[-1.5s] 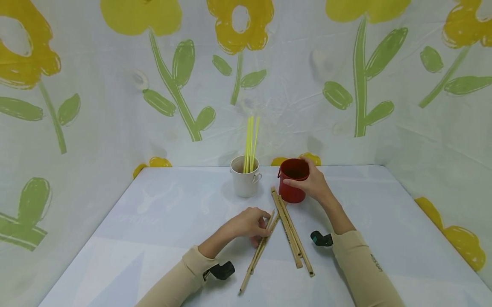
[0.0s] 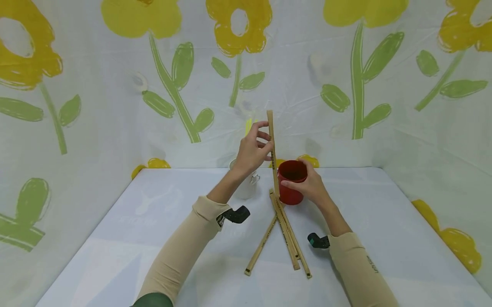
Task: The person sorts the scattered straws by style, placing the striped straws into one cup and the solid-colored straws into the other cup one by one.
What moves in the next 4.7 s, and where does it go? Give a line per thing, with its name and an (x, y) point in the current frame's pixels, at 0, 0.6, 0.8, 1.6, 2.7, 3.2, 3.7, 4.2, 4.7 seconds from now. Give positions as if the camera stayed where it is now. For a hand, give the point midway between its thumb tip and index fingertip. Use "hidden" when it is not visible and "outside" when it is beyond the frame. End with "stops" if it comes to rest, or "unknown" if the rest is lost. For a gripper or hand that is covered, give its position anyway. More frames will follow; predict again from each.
brown paper-wrapped straw: (274, 154) (280, 131) (283, 138) (288, 156) (297, 162) stops
left hand: (271, 133) (278, 113) (282, 119) (286, 139) (279, 157) (279, 176) (276, 188) (277, 200) (279, 206)

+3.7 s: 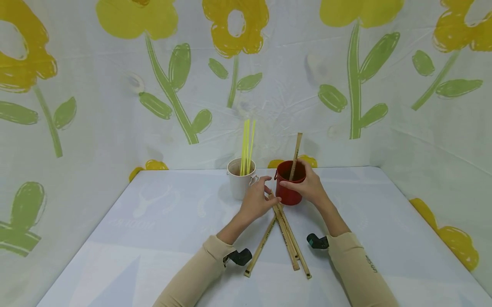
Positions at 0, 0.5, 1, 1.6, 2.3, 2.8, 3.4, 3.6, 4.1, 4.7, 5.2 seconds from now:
brown paper-wrapped straw: (286, 235) (286, 235) (286, 235) (279, 234) (273, 230) (270, 227) (273, 220) (273, 217) (275, 203) (276, 169) (278, 140)
left hand: (275, 188) (276, 200) (277, 207) (276, 204) (274, 205) (272, 201) (272, 194) (271, 191) (273, 178) (273, 149) (275, 123)

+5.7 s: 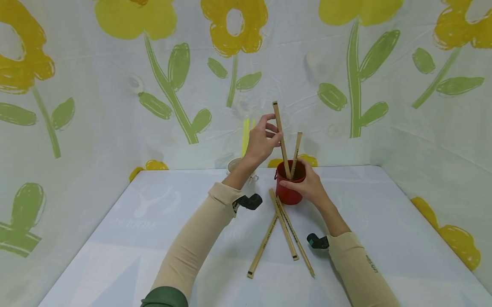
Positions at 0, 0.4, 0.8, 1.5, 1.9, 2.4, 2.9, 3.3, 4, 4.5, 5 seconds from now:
brown paper-wrapped straw: (282, 141) (286, 149) (290, 161) stops
left hand: (279, 124) (284, 134) (285, 140) (282, 150) (281, 157) (280, 169) (279, 186) (279, 206) (276, 224) (274, 226) (271, 222)

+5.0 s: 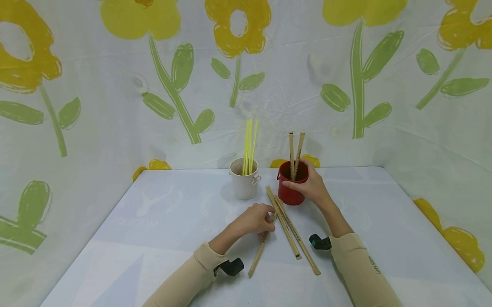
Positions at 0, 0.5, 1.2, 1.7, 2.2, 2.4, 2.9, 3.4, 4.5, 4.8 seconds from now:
brown paper-wrapped straw: (264, 241) (261, 234) (256, 228) (255, 224) (255, 217) (255, 211) (259, 192) (274, 169) (288, 139) (287, 145)
left hand: (273, 222) (269, 213) (265, 209) (264, 208) (263, 201) (262, 196) (263, 175) (277, 153) (288, 127) (287, 133)

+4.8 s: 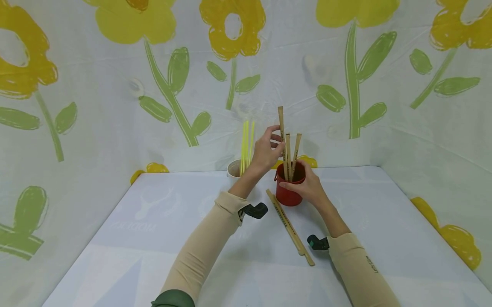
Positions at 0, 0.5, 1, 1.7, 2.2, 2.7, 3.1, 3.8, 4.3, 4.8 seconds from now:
brown paper-wrapped straw: (284, 146) (296, 162) stops
brown paper-wrapped straw: (285, 222) (285, 222) (285, 222) (285, 222) (285, 222) (285, 223) (284, 224) (272, 229) (269, 229) (267, 229)
left hand: (283, 134) (281, 142) (277, 156) (271, 182) (276, 197) (280, 211) (278, 211) (270, 220) stops

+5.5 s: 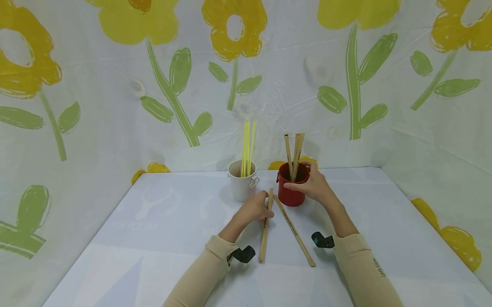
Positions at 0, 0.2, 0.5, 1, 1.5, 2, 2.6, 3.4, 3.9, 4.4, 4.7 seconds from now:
brown paper-wrapped straw: (267, 225) (268, 221) (269, 207) (280, 167) (283, 140) (285, 146) (287, 155) (284, 165) (281, 168) stops
left hand: (270, 207) (270, 201) (271, 187) (279, 153) (281, 129) (282, 135) (284, 147) (274, 143) (273, 149) (278, 175) (281, 185)

